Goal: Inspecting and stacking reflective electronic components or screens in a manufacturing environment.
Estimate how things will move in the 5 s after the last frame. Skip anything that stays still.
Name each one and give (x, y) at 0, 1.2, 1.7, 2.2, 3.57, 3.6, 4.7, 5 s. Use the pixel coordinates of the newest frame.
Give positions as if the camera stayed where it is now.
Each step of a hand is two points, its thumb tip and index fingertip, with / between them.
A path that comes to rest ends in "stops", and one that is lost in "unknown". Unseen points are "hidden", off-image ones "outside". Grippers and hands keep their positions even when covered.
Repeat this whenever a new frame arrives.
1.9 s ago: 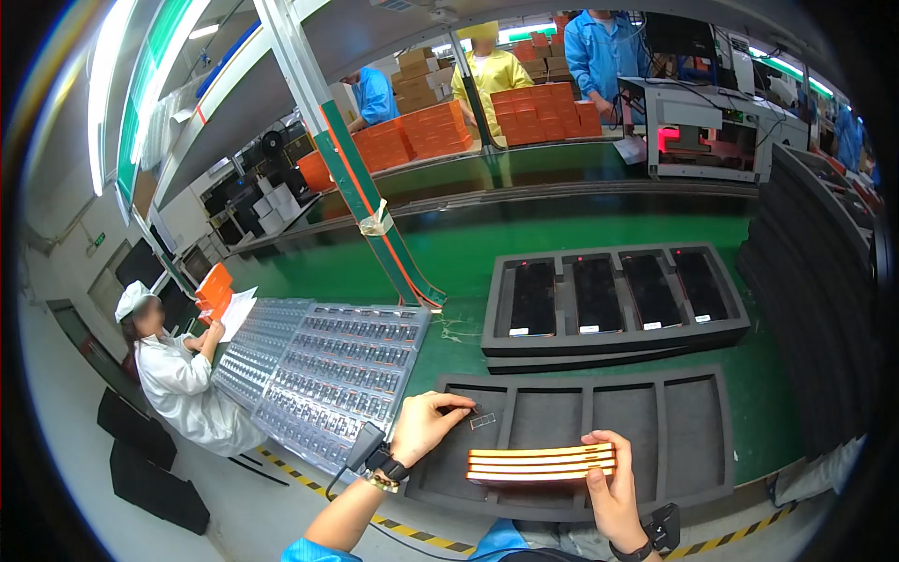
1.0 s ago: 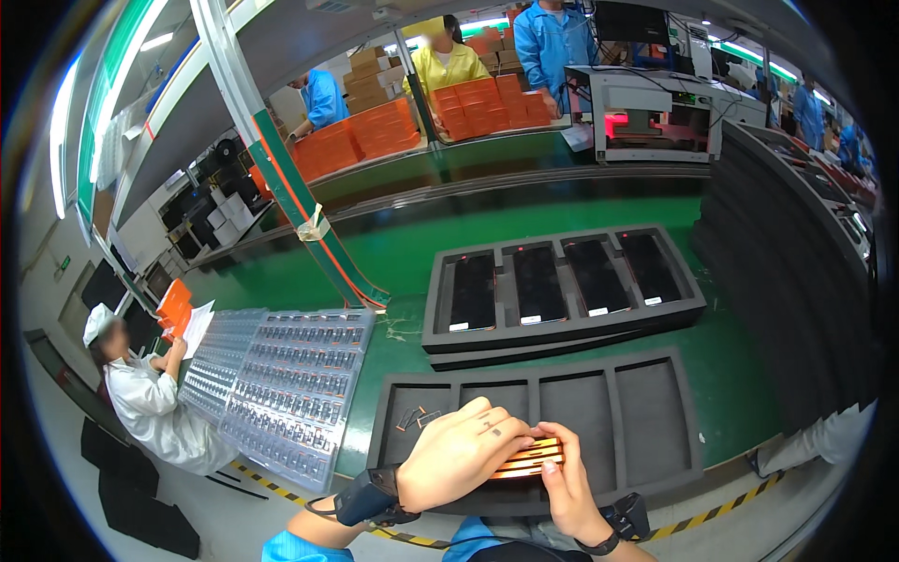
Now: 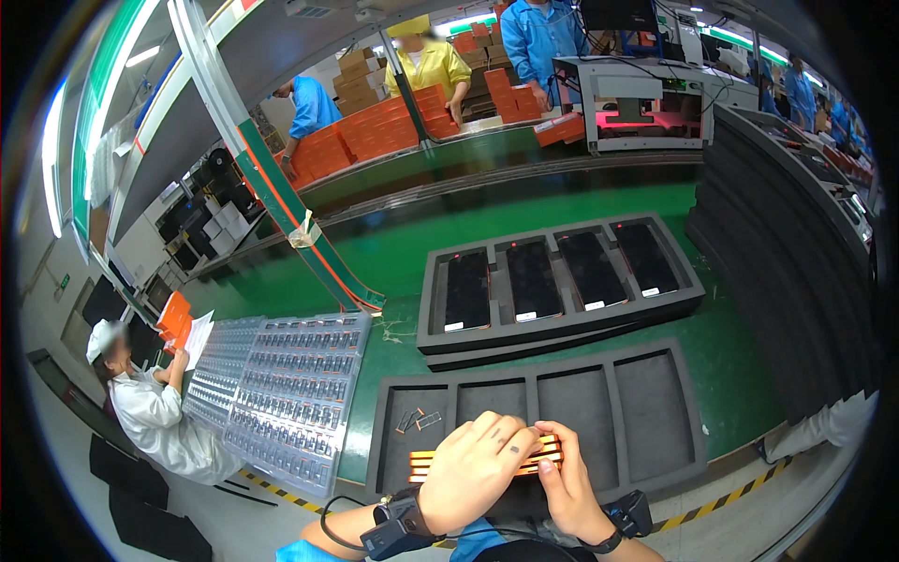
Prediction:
orange-edged smartphone: (417, 479) (479, 475) (479, 476) (420, 479) (425, 477) (426, 477) (417, 475) (415, 478)
orange-edged smartphone: (419, 471) (481, 466) (481, 467) (421, 472) (425, 470) (427, 469) (419, 467) (417, 470)
orange-edged smartphone: (420, 462) (481, 458) (481, 459) (422, 463) (426, 463) (427, 462) (420, 459) (419, 462)
orange-edged smartphone: (421, 454) (481, 450) (482, 449) (426, 456) stops
left hand: (528, 458)/(533, 438) (399, 438)/(397, 429) (396, 418)/(396, 410) (514, 465)/(528, 443) (524, 457)/(527, 445) (525, 456)/(528, 441) (524, 458)/(523, 449) (520, 464)/(521, 455)

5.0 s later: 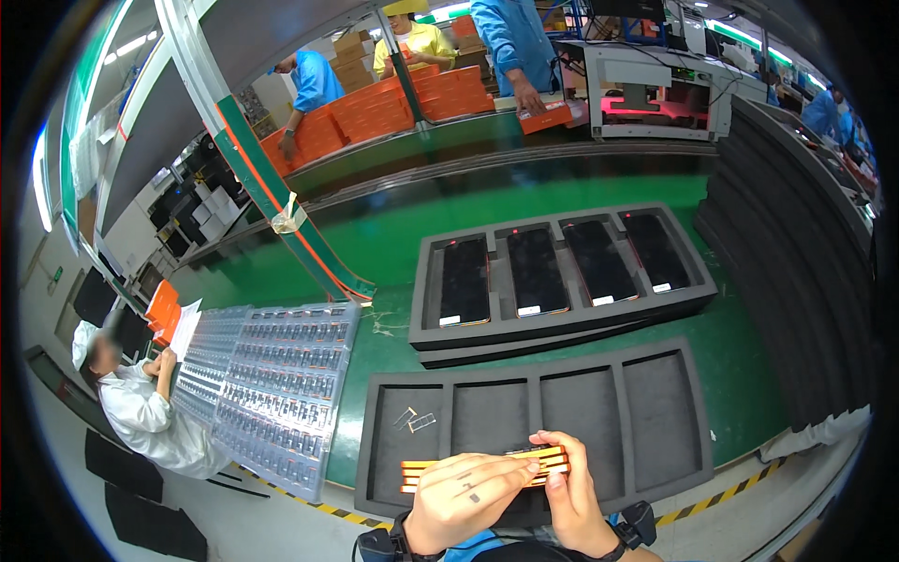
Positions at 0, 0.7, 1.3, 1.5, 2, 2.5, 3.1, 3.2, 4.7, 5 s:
orange-edged smartphone: (409, 489) (522, 484) (415, 489) (411, 490) (532, 477) (483, 481) (477, 484) (479, 485) (411, 482) (413, 484)
orange-edged smartphone: (410, 481) (525, 474) (415, 480) (411, 480) (533, 467) (483, 471) (479, 474) (481, 475) (415, 474) (415, 475)
orange-edged smartphone: (413, 472) (527, 464) (416, 473) (413, 473) (532, 458) (482, 462) (479, 466) (481, 466) (421, 465) (418, 466)
orange-edged smartphone: (417, 464) (530, 454) (419, 464) (415, 465) (532, 449) (482, 454) (479, 457) (481, 458) (439, 455) (423, 457)
left hand: (523, 477)/(526, 468) (508, 457)/(497, 458) (527, 470)/(533, 461) (533, 475)/(539, 463) (515, 508)/(527, 456) (411, 411)/(404, 405) (413, 425)/(405, 413) (412, 426)/(404, 415) (530, 468)/(531, 458) (535, 472)/(538, 465)

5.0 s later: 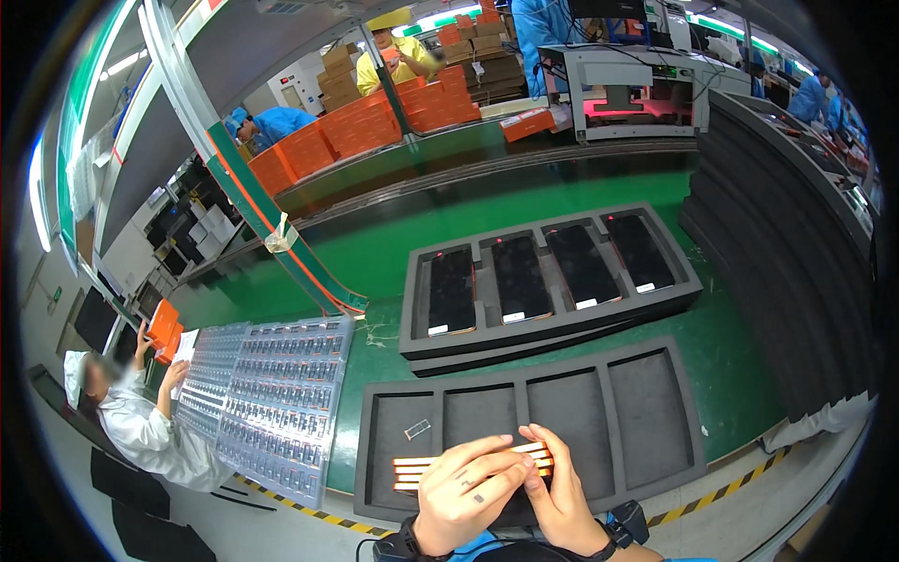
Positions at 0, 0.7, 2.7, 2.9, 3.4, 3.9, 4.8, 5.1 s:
orange-edged smartphone: (406, 486) (473, 485) (512, 476) (535, 470) (497, 419) (616, 404) (643, 411) (644, 416)
orange-edged smartphone: (407, 478) (470, 477) (518, 466) (509, 462) (461, 416) (586, 450) (564, 435) (564, 435)
orange-edged smartphone: (410, 469) (471, 468) (522, 455) (504, 456) (453, 412) (468, 454) (486, 443) (486, 443)
orange-edged smartphone: (414, 461) (472, 458) (529, 445) (503, 449) (449, 406) (420, 430) (412, 440) (407, 436)
left hand: (522, 473)/(524, 465) (394, 414)/(401, 393) (526, 499)/(533, 473) (494, 514)/(516, 454) (487, 440)/(477, 430) (454, 461)/(440, 452) (402, 445)/(388, 427) (375, 469)/(356, 439)
right hand: (524, 474)/(538, 426) (536, 472)/(541, 433) (551, 472)/(535, 433) (546, 471)/(536, 430) (493, 475)/(536, 413) (609, 442)/(632, 399) (652, 428)/(671, 383) (696, 421)/(707, 393)

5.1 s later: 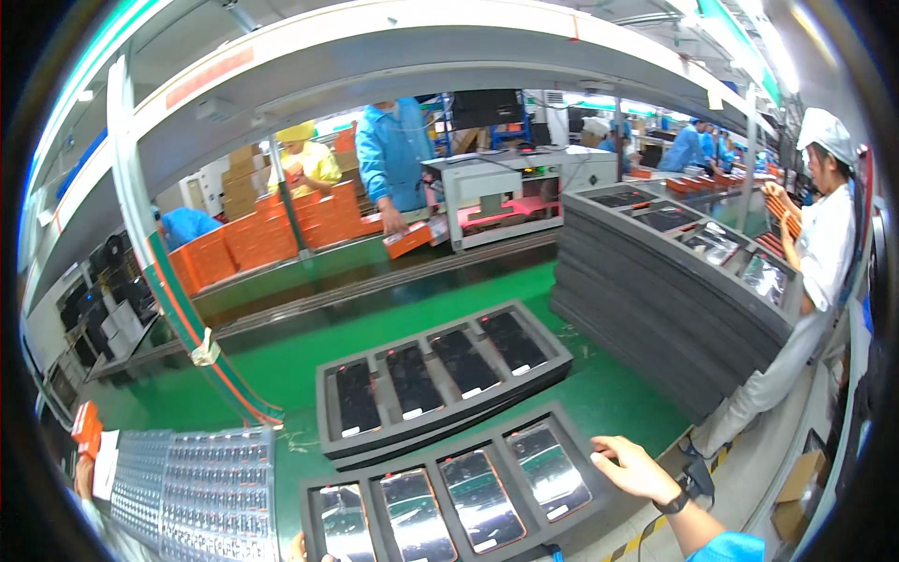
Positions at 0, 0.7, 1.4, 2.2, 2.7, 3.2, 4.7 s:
orange-edged smartphone: (549, 468) (733, 370) (775, 233) (780, 256) (788, 271) hidden hidden
orange-edged smartphone: (480, 499) (608, 385) (715, 206) (721, 227) (730, 235) hidden hidden
orange-edged smartphone: (414, 517) (448, 380) (664, 193) (669, 205) (674, 207) hidden hidden
orange-edged smartphone: (344, 524) (291, 356) (618, 182) (620, 189) (623, 188) hidden hidden
gray four-slot foam tray: (448, 506) (524, 387) (690, 210) (694, 221) (651, 204) stops
gray notched foam tray: (438, 375) (438, 375) (438, 375) (438, 375) (438, 386) (444, 511) (432, 498)
black-screen smartphone with label: (355, 398) (355, 398) (355, 398) (355, 398) (354, 416) (330, 541) (335, 522)
black-screen smartphone with label: (413, 379) (413, 379) (413, 379) (413, 379) (410, 390) (408, 526) (403, 513)
black-screen smartphone with label: (464, 361) (464, 361) (464, 361) (464, 361) (462, 371) (480, 502) (467, 490)
black-screen smartphone with label: (513, 341) (513, 341) (513, 341) (513, 341) (512, 349) (546, 474) (523, 452)
left hand: (324, 556)/(299, 532) (296, 553)/(334, 524) (462, 548)/(468, 537) (458, 493)/(452, 467) (450, 447)/(432, 430) outside (338, 535)/(311, 508)
right hand: (597, 457)/(602, 434) (778, 385)/(748, 359) (813, 252)/(806, 249) (815, 261)/(810, 254) (692, 451)/(712, 423) (616, 477)/(600, 468) (526, 466)/(521, 435)

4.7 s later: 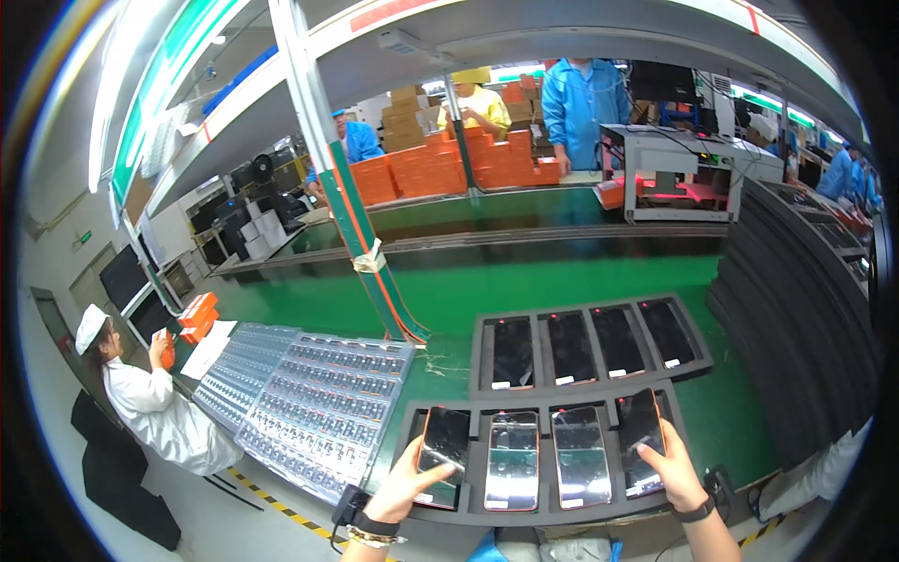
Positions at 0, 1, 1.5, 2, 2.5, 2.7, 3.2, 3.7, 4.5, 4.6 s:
black-screen smartphone with label: (442, 450) (514, 455) (506, 450) (535, 442) (569, 454) (558, 452) (533, 453) (535, 456) (527, 457) (527, 457)
black-screen smartphone with label: (513, 459) (512, 503) (508, 499) (529, 435) (566, 447) (561, 446) (548, 446) stops
black-screen smartphone with label: (580, 455) (573, 476) (566, 493) (538, 444) (568, 461) (560, 459) (542, 461) stops
black-screen smartphone with label: (641, 436) (581, 434) (587, 443) (560, 443) (569, 469) (560, 467) (549, 469) (553, 471) stops
left hand: (442, 462)/(425, 430) (509, 457)/(484, 426) (517, 461)/(512, 446) (565, 474)/(549, 445) (533, 485)/(566, 441) (539, 478)/(549, 421) (386, 455)/(377, 435) (365, 467)/(360, 464) (244, 435)/(242, 435) (245, 435)/(242, 435)
right hand: (642, 448)/(648, 417) (584, 450)/(592, 420) (587, 454)/(606, 409) (573, 458)/(590, 424) (608, 448)/(601, 425) (601, 451)/(601, 421) (586, 459)/(598, 425) stops

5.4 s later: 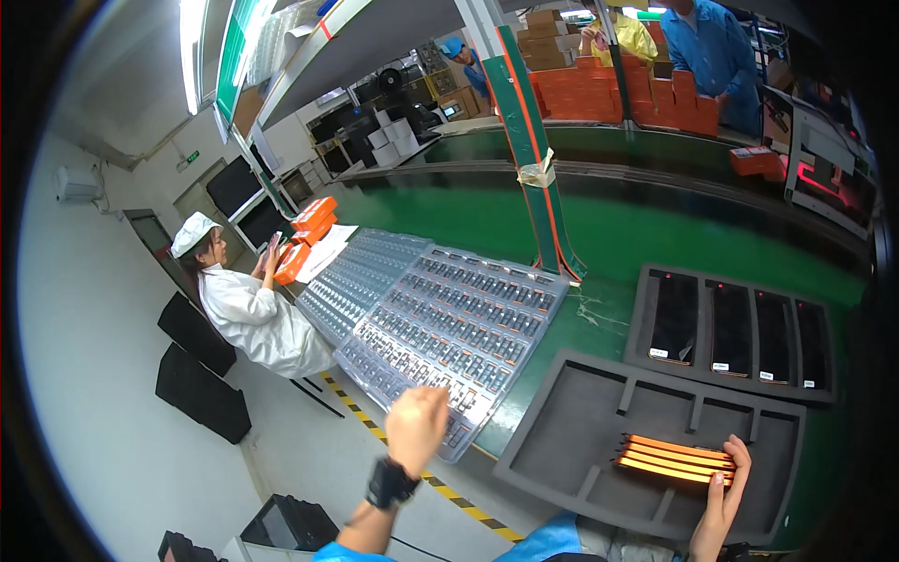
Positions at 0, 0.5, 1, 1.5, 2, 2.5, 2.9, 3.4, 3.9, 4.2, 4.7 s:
black-screen smartphone with label: (677, 455) (673, 454) (675, 455) (674, 456) (673, 457) (684, 460) (714, 457) (634, 439) (719, 454) (720, 447) (716, 457)
black-screen smartphone with label: (678, 447) (675, 446) (677, 447) (677, 449) (676, 450) (687, 453) (717, 450) (637, 432) (723, 448) (725, 442) (722, 451)
black-screen smartphone with label: (674, 464) (670, 463) (672, 463) (670, 464) (669, 465) (680, 468) (710, 465) (629, 448) (714, 462) stops
black-screen smartphone with label: (670, 472) (665, 472) (667, 473) (665, 473) (663, 473) (674, 476) (705, 473) (626, 455) (710, 470) stops
left hand: (441, 402)/(443, 394) (467, 405)/(465, 396) (451, 392)/(449, 386) (491, 410)/(487, 396) (562, 417)/(548, 410) (658, 432)/(635, 447) (704, 449)/(704, 431) (714, 442)/(716, 440) (713, 444)/(720, 432) (719, 436)/(723, 429) (717, 443)/(722, 436)
right hand: (720, 474)/(729, 443) (718, 474)/(721, 450) (713, 475)/(724, 445) (713, 476)/(718, 452) (711, 477)/(717, 451) (707, 477)/(718, 449) (693, 476)/(732, 435) stops

